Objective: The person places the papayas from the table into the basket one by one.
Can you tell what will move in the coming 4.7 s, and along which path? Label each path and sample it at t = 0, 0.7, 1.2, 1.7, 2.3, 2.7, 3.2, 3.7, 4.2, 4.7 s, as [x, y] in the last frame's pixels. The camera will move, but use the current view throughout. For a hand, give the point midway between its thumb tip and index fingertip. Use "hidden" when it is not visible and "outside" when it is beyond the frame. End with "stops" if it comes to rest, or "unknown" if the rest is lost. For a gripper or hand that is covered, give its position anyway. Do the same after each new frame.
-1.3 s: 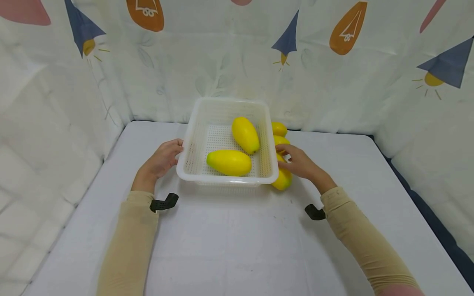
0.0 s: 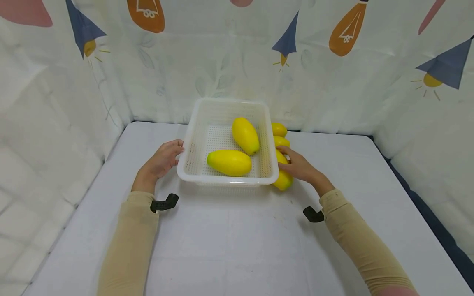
yellow papaya: [281, 171] [285, 166] [287, 164] [288, 161] [290, 158] [290, 153] [290, 150] [289, 148] [286, 144] [282, 142]
right hand: [268, 156] [273, 153] [275, 151] [277, 149] [281, 145] [281, 141] [281, 137] [279, 135] [276, 131] [272, 129]

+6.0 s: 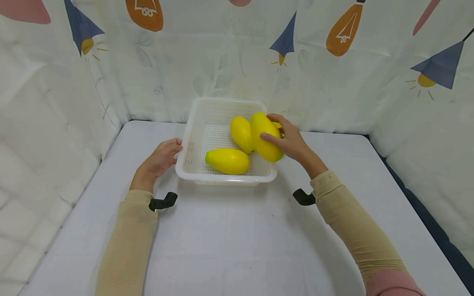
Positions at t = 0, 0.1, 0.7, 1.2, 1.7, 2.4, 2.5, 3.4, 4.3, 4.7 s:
yellow papaya: [267, 137] [265, 137] [260, 137] [255, 138] [253, 140] [247, 146] [236, 152] stops
right hand: [256, 125] [255, 125] [249, 126] [244, 127] [241, 129] [241, 128] [243, 127] [258, 127] [271, 128] [273, 129]

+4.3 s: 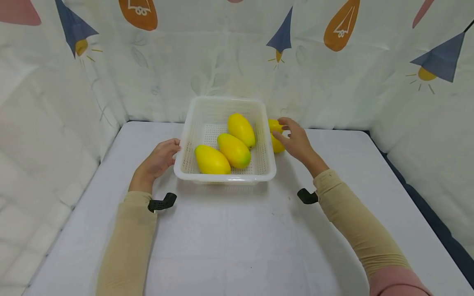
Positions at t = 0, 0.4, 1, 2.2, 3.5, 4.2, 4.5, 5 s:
right hand: [269, 126] [271, 127] [272, 131] [270, 137] [266, 141] [268, 141] [269, 140] [273, 139]

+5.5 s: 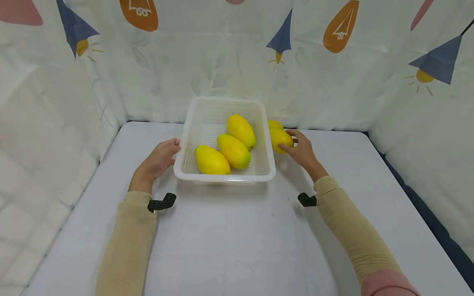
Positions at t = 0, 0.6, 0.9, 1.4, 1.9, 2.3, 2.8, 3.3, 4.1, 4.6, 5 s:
yellow papaya: [280, 141] [283, 136] [283, 133] [283, 130] [281, 128] [278, 127] [273, 126] [270, 128] [266, 135] [263, 141] [257, 149]
right hand: [276, 137] [279, 134] [281, 131] [280, 128] [278, 126] [275, 125] [271, 125] [268, 126] [265, 122] [260, 127] [255, 134]

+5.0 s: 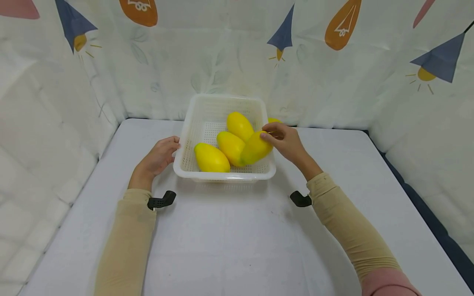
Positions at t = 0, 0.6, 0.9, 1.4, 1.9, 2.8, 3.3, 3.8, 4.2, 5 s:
yellow papaya: [257, 147] [245, 162] stops
right hand: [255, 132] [261, 129] [266, 127] [271, 123] [274, 122] [274, 124] [275, 124] [274, 124] stops

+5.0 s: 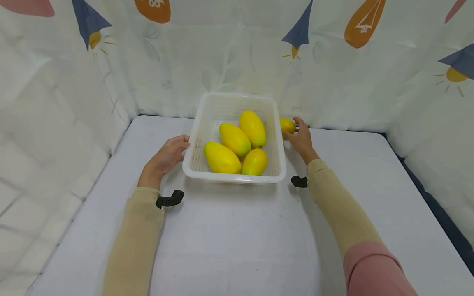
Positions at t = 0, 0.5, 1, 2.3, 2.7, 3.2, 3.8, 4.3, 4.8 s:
yellow papaya: [287, 127] [287, 127] [287, 126] [293, 123] [295, 119] [297, 116] [297, 109] [295, 104] [291, 103]
right hand: [283, 123] [281, 123] [281, 125] [291, 122] [293, 117] [295, 114] [296, 107] [294, 101] [291, 99]

